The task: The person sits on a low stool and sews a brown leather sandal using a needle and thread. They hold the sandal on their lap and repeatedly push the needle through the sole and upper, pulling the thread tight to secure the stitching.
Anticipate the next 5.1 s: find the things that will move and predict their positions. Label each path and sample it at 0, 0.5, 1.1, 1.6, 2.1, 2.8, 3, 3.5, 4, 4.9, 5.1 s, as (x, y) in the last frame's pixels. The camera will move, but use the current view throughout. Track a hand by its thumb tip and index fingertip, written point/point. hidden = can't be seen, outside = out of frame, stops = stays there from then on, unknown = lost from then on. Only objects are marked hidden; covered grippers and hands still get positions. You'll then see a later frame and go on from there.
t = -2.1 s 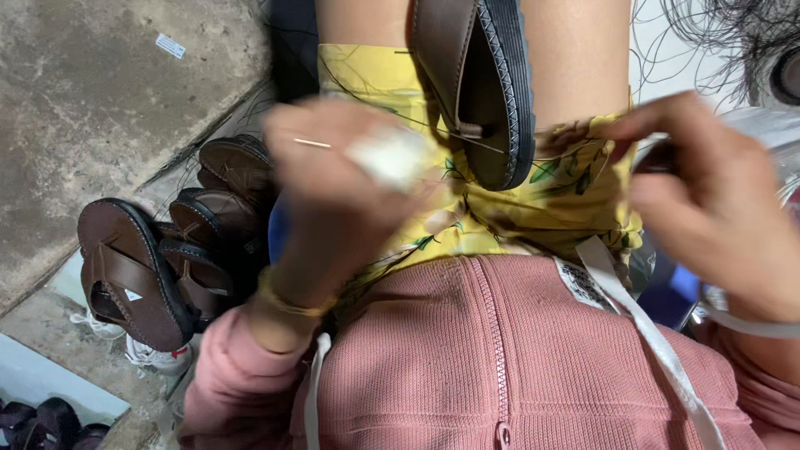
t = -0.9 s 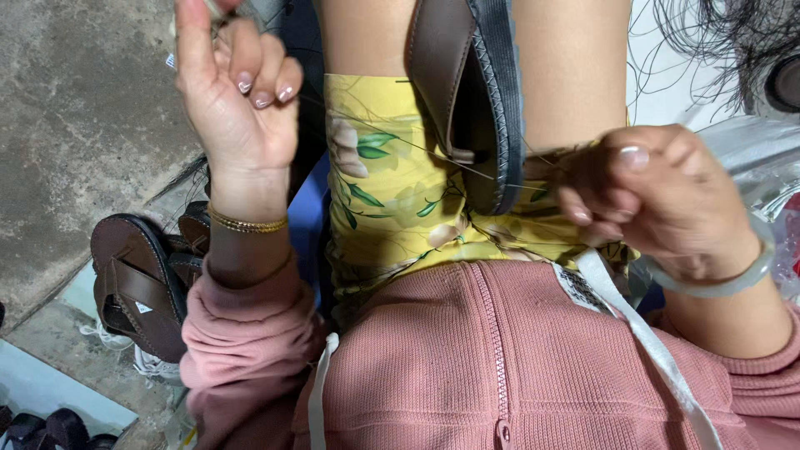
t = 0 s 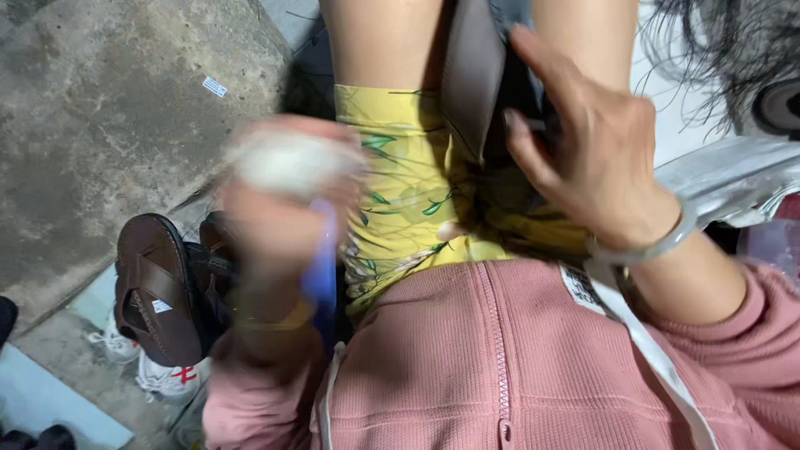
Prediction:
brown leather sandal: (494, 87) (520, 103) (499, 100) (500, 91) (495, 84) (508, 105) (508, 108) (514, 114) (502, 113) stops
wooden-handled stitching awl: hidden (571, 150) (589, 171) (603, 187) (540, 177) (566, 199) (557, 202) (713, 220) (586, 203) (651, 166) (665, 158)
black sewing thread: (464, 181) (439, 204) hidden hidden hidden hidden hidden (592, 201) (487, 178) (570, 189) (551, 186)
left hand: (331, 177)/(318, 143) (173, 210)/(146, 217) (509, 226)/(511, 123) (506, 220)/(517, 123) (509, 211)/(520, 121) (506, 208)/(481, 220) (499, 218)/(510, 192) (523, 196)/(522, 168) (492, 195)/(468, 201) (362, 110)/(385, 99) (317, 50)/(341, 83)
right hand: (521, 119)/(521, 44) (542, 150)/(557, 85) (586, 212)/(543, 168) (600, 204)/(540, 167) (546, 192)/(544, 176) (559, 212)/(548, 156) (562, 213)/(542, 165) (666, 224)/(650, 215) (549, 222)/(560, 212) (601, 194)/(602, 184) (653, 170)/(649, 216)

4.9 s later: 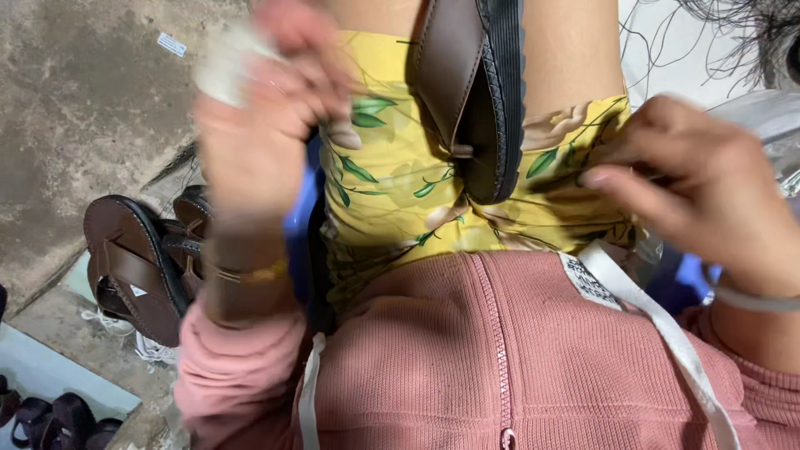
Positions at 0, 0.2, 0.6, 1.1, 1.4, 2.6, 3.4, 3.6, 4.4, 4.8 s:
brown leather sandal: (475, 85) (475, 85) (475, 85) (475, 85) (487, 70) (471, 83) stops
wooden-handled stitching awl: (650, 156) (668, 147) (722, 122) (638, 161) (603, 178) (549, 174) (692, 190) (594, 167) (651, 159) (672, 125)
black sewing thread: (550, 184) (528, 180) (479, 171) (426, 161) (440, 162) (487, 165) (449, 153) (467, 154) (443, 150) (426, 148)
left hand: (286, 92)/(317, 75) (223, 11)/(266, 53) (519, 225)/(486, 204) (368, 175)/(322, 83) (491, 205)/(496, 109) (472, 197)/(485, 157) (358, 129)/(334, 93) (469, 193)/(422, 191) (433, 223)/(458, 214) (213, 22)/(265, 41)
right hand: (590, 182)/(592, 169) (649, 171)/(641, 222) (667, 143)/(673, 95) (584, 197)/(537, 150) (611, 202)/(540, 148) (535, 190)/(524, 133) (667, 202)/(637, 212) (546, 178)/(541, 185) (648, 155)/(649, 89) (640, 140)/(632, 210)

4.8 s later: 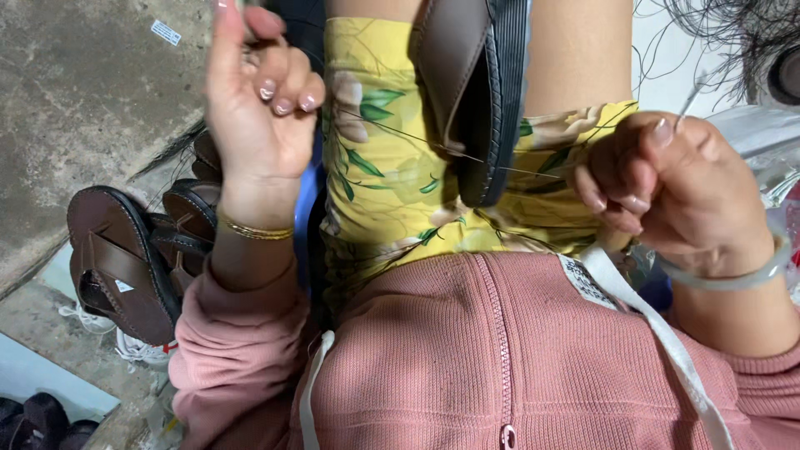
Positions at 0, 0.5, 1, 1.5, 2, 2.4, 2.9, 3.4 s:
brown leather sandal: (472, 85) (472, 85) (499, 69) (500, 49) (491, 79) (488, 74) (489, 83) (486, 82)
wooden-handled stitching awl: (675, 131) (602, 140) (569, 149) (544, 156) (563, 165) (616, 204) (684, 254) (763, 176)
black sewing thread: (438, 146) (423, 158) hidden hidden hidden (497, 172) (562, 226) (459, 151)
left hand: (227, 12)/(278, 34) (238, 130)/(256, 136) (503, 221)/(475, 154) (503, 207)/(479, 148) (492, 209)/(491, 200) (493, 194)/(505, 133) (477, 171)/(469, 164) (416, 159)/(376, 209)
right hand: (645, 145)/(635, 212) (632, 181)/(603, 132) (599, 189)/(549, 141) (550, 181)/(547, 153) (556, 180)/(559, 142) (588, 176)/(543, 121) (689, 267)/(630, 210) (738, 186)/(714, 168)

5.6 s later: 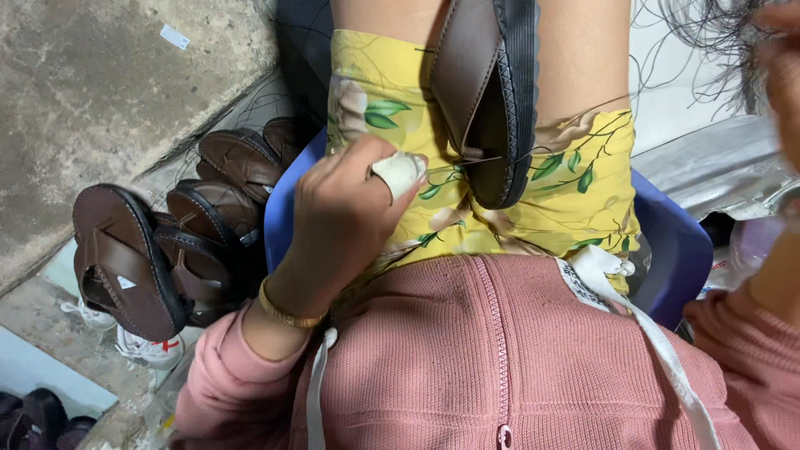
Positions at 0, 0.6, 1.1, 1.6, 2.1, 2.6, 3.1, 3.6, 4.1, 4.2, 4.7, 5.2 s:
brown leather sandal: (488, 90) (488, 90) (488, 90) (511, 82) (506, 133) (524, 121) (528, 114) (515, 141) (509, 138) (503, 137) (516, 147) (512, 146)
wooden-handled stitching awl: hidden (684, 107) (624, 121) (577, 131) (587, 162) (576, 191) (566, 214) (563, 227) (549, 218) (558, 224) hidden hidden
black sewing thread: (475, 160) (499, 148) (361, 178) (398, 163) (490, 230) (502, 215) hidden hidden hidden hidden (577, 223) (570, 241)
left hand: (424, 179)/(392, 178) (294, 38)/(302, 87) (52, 178)/(80, 182) (486, 207)/(448, 223) (433, 256)/(412, 186) (517, 261)/(547, 153) (495, 252)/(544, 148) (506, 234)/(487, 247) (490, 223)/(472, 223) (493, 227)/(488, 213) (491, 231)/(492, 222) (492, 240)/(453, 222)
right hand: (778, 53)/(757, 23) (644, 108)/(655, 170) outside/(795, 24) (535, 147)/outside (584, 208)/(590, 142) (609, 249)/(568, 202) (576, 234)/(556, 206) (555, 243)/(574, 225) (541, 236)/(563, 227) (541, 236)/(550, 205) (685, 290)/(626, 238) (610, 256)/(610, 232)

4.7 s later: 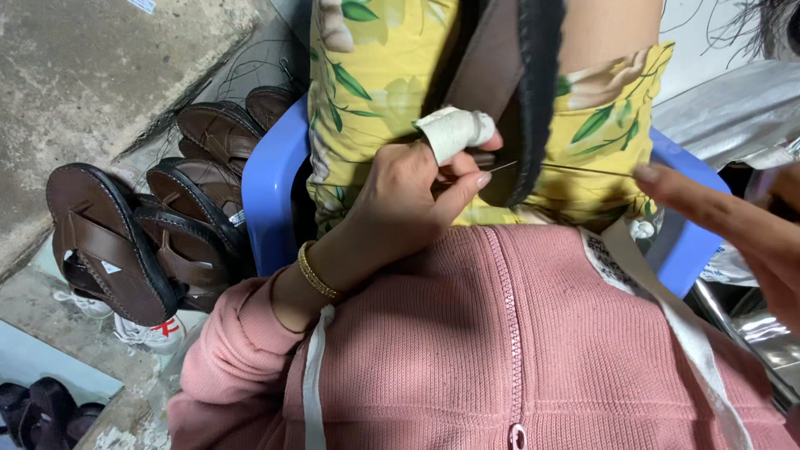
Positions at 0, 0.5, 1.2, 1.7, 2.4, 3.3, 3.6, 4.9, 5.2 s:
brown leather sandal: (502, 77) (498, 73) (498, 73) (498, 73) (498, 73) (498, 73) (498, 73) (498, 73) (511, 49)
wooden-handled stitching awl: hidden hidden (628, 174) (629, 190) hidden (764, 117) hidden (621, 180) (568, 169)
black sewing thread: (575, 169) (567, 186) (550, 190) (537, 193) (476, 171) (463, 165) (467, 160) hidden hidden
left hand: (479, 182)/(481, 172) (479, 188)/(434, 169) (493, 182)/(465, 167) (474, 166)/(448, 199) (422, 194)/(411, 182) (341, 152)/(344, 137) (426, 171)/(410, 133) (498, 232)/(515, 207) (498, 172)/(461, 173)
right hand: (696, 238)/(630, 184) (613, 205)/(612, 178) (604, 157)/(608, 169) (602, 198)/(569, 199) (633, 161)/(614, 122) (686, 150)/(681, 97) (600, 196)/(550, 143) (795, 299)/outside (555, 186)/(551, 113)

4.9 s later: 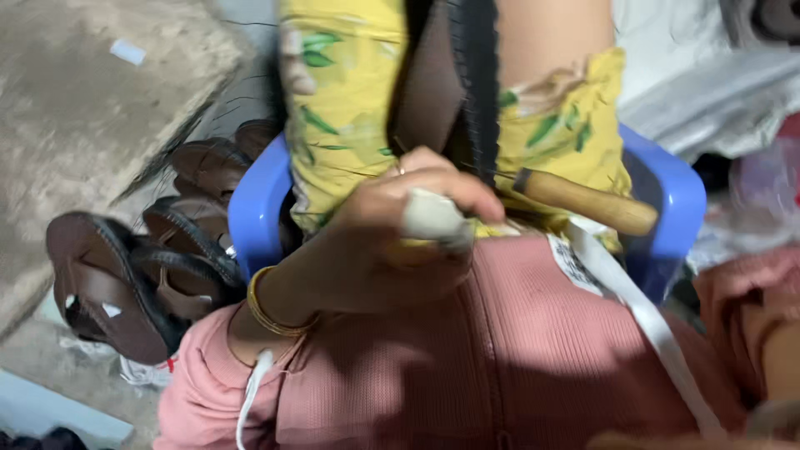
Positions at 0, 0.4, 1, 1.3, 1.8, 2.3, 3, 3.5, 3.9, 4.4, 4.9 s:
brown leather sandal: (450, 87) (472, 82) (478, 95) (472, 98) (461, 99) (461, 99) (461, 99) (474, 85) (466, 102) stops
wooden-handled stitching awl: (569, 196) (533, 186) (581, 191) (605, 194) (648, 198) (582, 176) (551, 216) (572, 186) (589, 162) (538, 164) hidden
black sewing thread: hidden hidden (570, 182) (560, 226) (437, 170) (516, 178) (528, 171) (536, 166) (521, 159) (474, 166) (444, 171)
left hand: (466, 249)/(479, 226) (473, 192)/(440, 194) (471, 191)/(487, 152) (487, 186)/(454, 203) (363, 159)/(354, 150) (488, 179)/(446, 180) (495, 237)/(492, 233) (471, 167)/(459, 160) (372, 99)/(364, 64) (440, 31)/(408, 27) (129, 122)/(121, 119)
right hand: (788, 299)/(794, 299) (526, 202)/(514, 136) unknown

